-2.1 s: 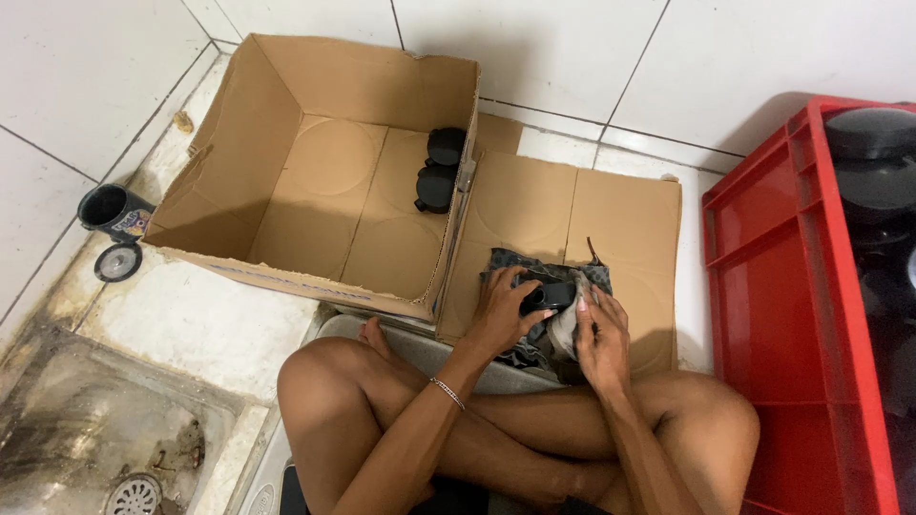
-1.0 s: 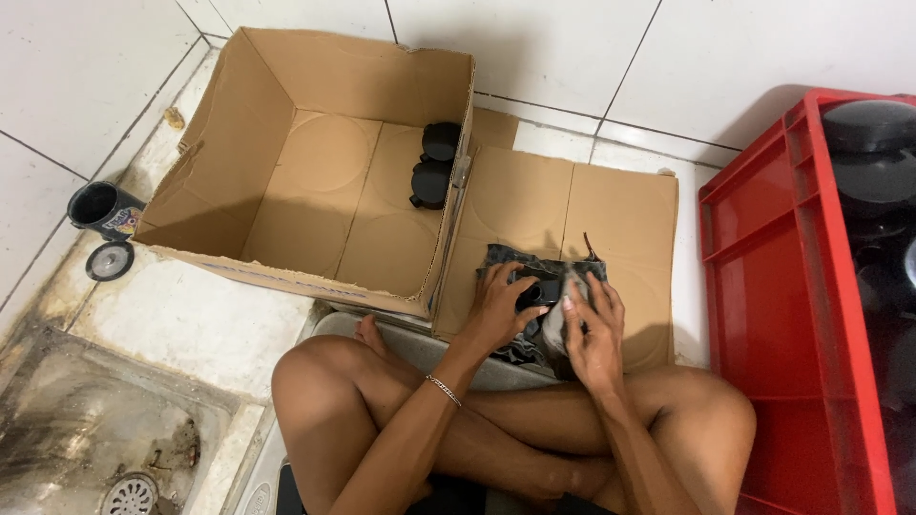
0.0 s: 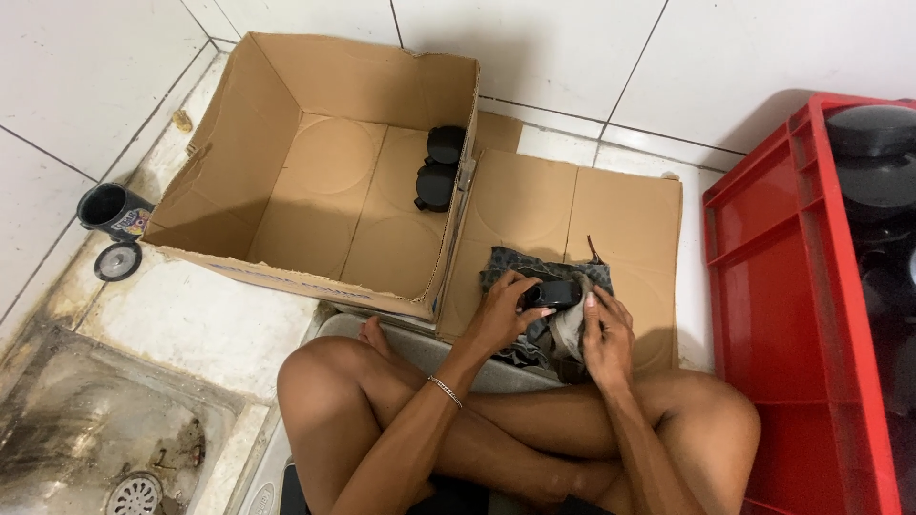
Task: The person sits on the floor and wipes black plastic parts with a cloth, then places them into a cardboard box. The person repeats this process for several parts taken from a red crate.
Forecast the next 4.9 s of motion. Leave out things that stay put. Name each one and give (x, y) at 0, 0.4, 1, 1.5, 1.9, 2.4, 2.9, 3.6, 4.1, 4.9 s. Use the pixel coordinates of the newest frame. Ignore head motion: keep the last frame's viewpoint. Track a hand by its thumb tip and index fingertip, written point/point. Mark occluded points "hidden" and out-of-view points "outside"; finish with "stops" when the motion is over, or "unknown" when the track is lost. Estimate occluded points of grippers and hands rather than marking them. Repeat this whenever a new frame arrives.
black round plastic part: (552, 295) (550, 294) (552, 294) (548, 293) (540, 294) (542, 294) (555, 297) (544, 302) (542, 315) (535, 316)
grey-beige wiping rag: (568, 328) (568, 318) (571, 324) (568, 321) (563, 313) (566, 317) (573, 330) (584, 325) (587, 314) (569, 304)
left hand: (545, 311)/(539, 282) (548, 310)/(544, 280) (547, 310)/(541, 283) (546, 310)/(539, 283) (544, 310)/(540, 284) (545, 312)/(540, 283) (547, 314)/(547, 283) (563, 334)/(526, 284) (542, 357)/(536, 286) (537, 356)/(532, 288)
right hand: (590, 299)/(582, 293) (577, 305)/(575, 287) (585, 304)/(583, 292) (578, 307)/(581, 289) (560, 313)/(557, 290) (566, 307)/(562, 289) (593, 303)/(586, 291) (608, 296)/(600, 290) (620, 292)/(630, 291) (549, 326)/(546, 304)

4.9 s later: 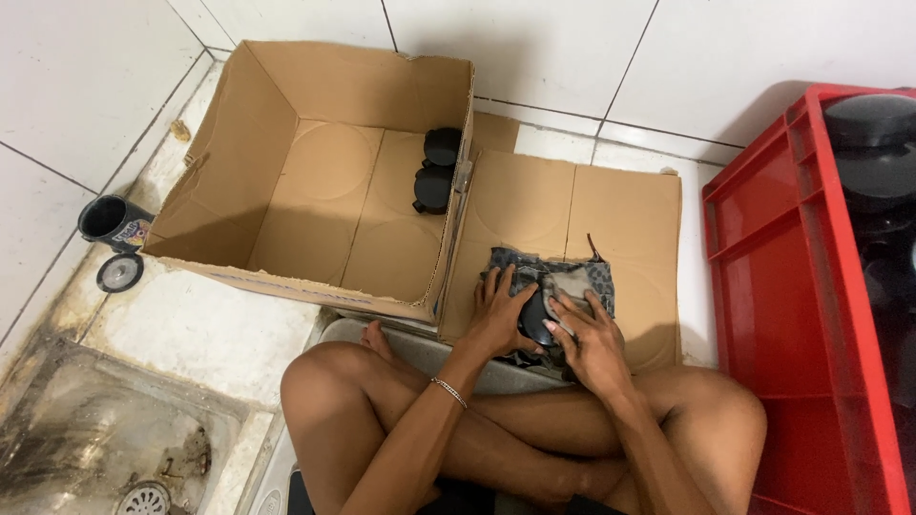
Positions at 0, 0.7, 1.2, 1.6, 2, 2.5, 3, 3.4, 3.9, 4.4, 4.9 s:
grey-beige wiping rag: (571, 302) (578, 308) (555, 308) (584, 308) (558, 310) (591, 308) (575, 326) (580, 304) (590, 329) (568, 308) (580, 322)
left hand: (540, 354)/(534, 287) (540, 352)/(535, 286) (534, 342)/(536, 285) (542, 352)/(535, 285) (529, 339)/(533, 289) (545, 346)/(535, 284) (534, 341)/(534, 285) (532, 342)/(534, 284) (541, 347)/(536, 284) (522, 335)/(535, 286) (539, 348)/(536, 285)
right hand: (551, 325)/(547, 303) (558, 340)/(554, 323) (530, 356)/(522, 337) (553, 329)/(557, 311) (526, 353)/(524, 337) (549, 325)/(556, 304) (539, 371)/(540, 336) (542, 324)/(546, 299) (550, 365)/(561, 328) (533, 349)/(530, 314) (559, 349)/(563, 318)

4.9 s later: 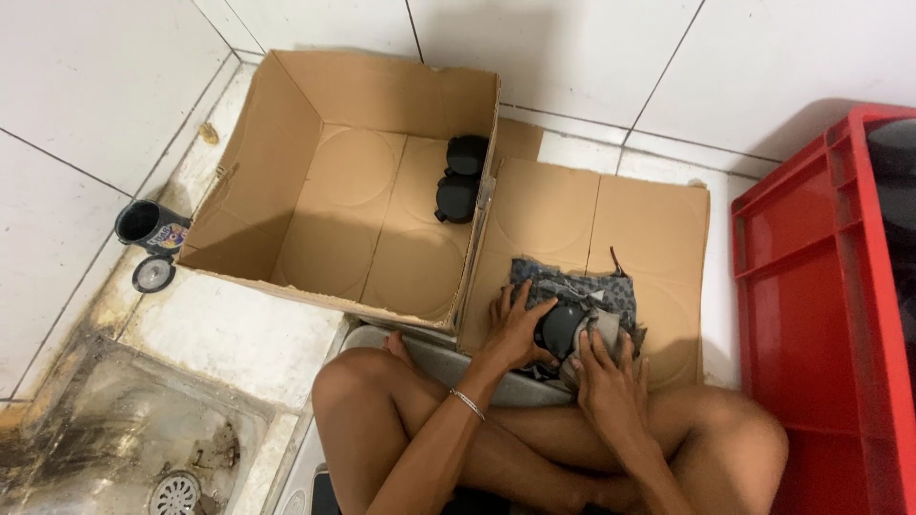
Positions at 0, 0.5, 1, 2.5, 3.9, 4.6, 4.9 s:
black round plastic part: (561, 328) (552, 326) (555, 325) (565, 330) (560, 328) (552, 333) (545, 275)
grey-beige wiping rag: (600, 340) (584, 333) (602, 327) (602, 352) (591, 367) stops
left hand: (558, 366)/(556, 301) (537, 348)/(556, 302) (548, 350)/(554, 302) (557, 361)/(558, 297) (560, 325)/(544, 309) (545, 332)/(528, 312) (538, 290)/(523, 252)
right hand: (577, 367)/(582, 335) (551, 376)/(548, 338) (563, 341)/(573, 317) (604, 336)/(608, 324) (555, 352)/(596, 306) (542, 362)/(567, 309) (546, 324)/(558, 242)

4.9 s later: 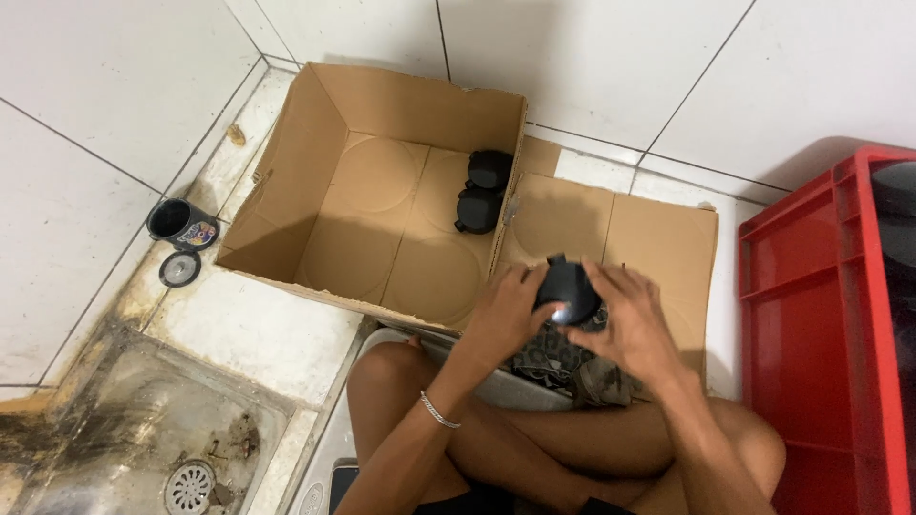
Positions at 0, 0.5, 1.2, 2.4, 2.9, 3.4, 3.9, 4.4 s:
black round plastic part: (567, 292) (460, 215) (455, 256) (456, 251) (459, 249) (468, 254) stops
left hand: (560, 306)/(546, 268) (458, 228)/(434, 213) (436, 254)/(437, 257) (442, 256)/(450, 258) (439, 251)/(443, 255) (480, 246)/(472, 252) (595, 293)/(594, 283) (785, 337)/(771, 328)
right hand: (565, 338)/(580, 261) (471, 253)/(461, 184) (469, 261)/(467, 245) (464, 257)/(466, 262) (470, 252)/(477, 251) (491, 259)/(507, 248) (613, 311)/(621, 302) (791, 352)/(801, 337)

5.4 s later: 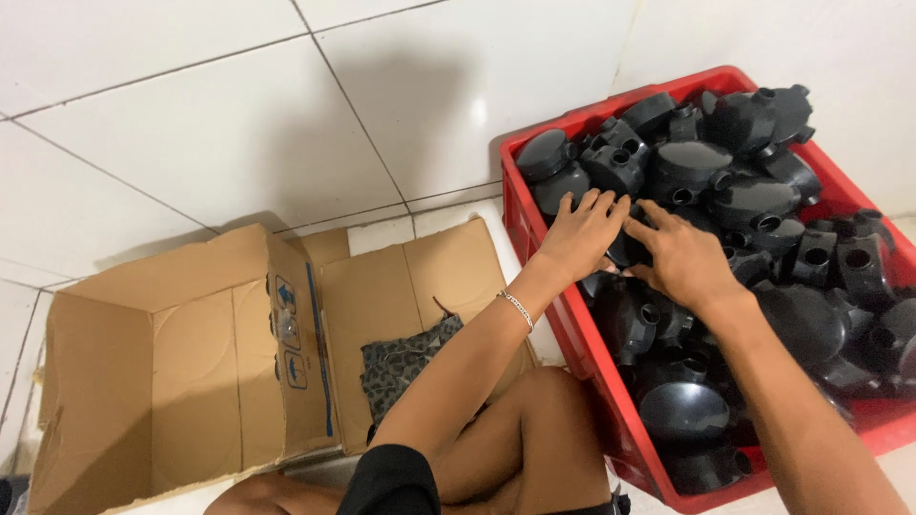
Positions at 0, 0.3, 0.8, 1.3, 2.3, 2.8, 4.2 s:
grey-beige wiping rag: (458, 400) (458, 400) (458, 400) (458, 400) (458, 400) (455, 408) (428, 402)
black round plastic part: (624, 240) (622, 242) (613, 252) (598, 266) (436, 350) (409, 390) (408, 382)
left hand: (606, 268)/(625, 197) (608, 270)/(619, 207) (597, 287)/(607, 220) (577, 304)/(595, 227) (442, 376)/(441, 316) (422, 417)/(403, 365) (417, 417)/(409, 366)
right hand: (637, 275)/(621, 223) (636, 277)/(619, 229) (612, 286)/(605, 244) (596, 301)/(587, 261) (443, 380)/(432, 341) (423, 443)/(444, 375) (420, 423)/(413, 401)

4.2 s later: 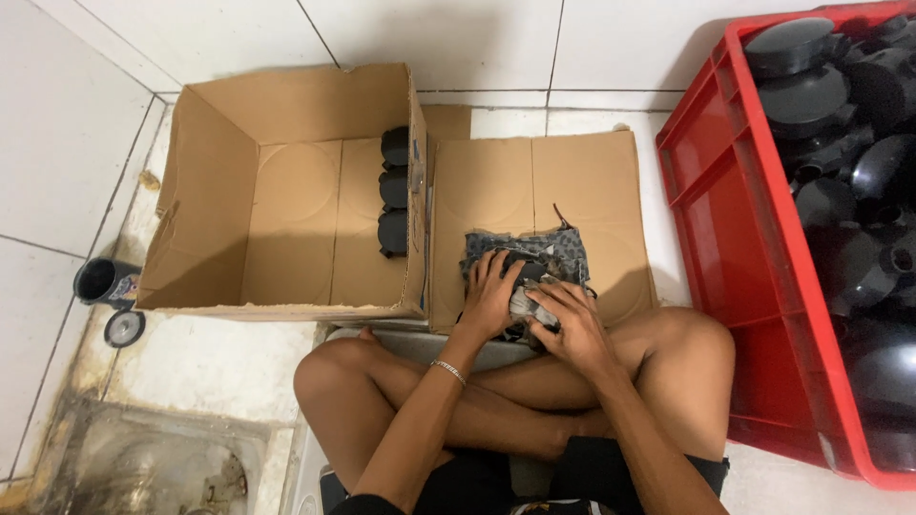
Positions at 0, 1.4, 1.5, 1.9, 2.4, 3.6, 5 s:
grey-beige wiping rag: (532, 305) (530, 296) (536, 298) (553, 298) (568, 297) (540, 288) (543, 290)
left hand: (514, 317)/(521, 263) (529, 317)/(520, 267) stops
right hand: (530, 320)/(528, 296) (523, 306)/(523, 286) (524, 315)/(525, 296) (536, 284)/(541, 269) (546, 302)/(549, 285) (524, 314)/(526, 295) (525, 310)/(524, 291)

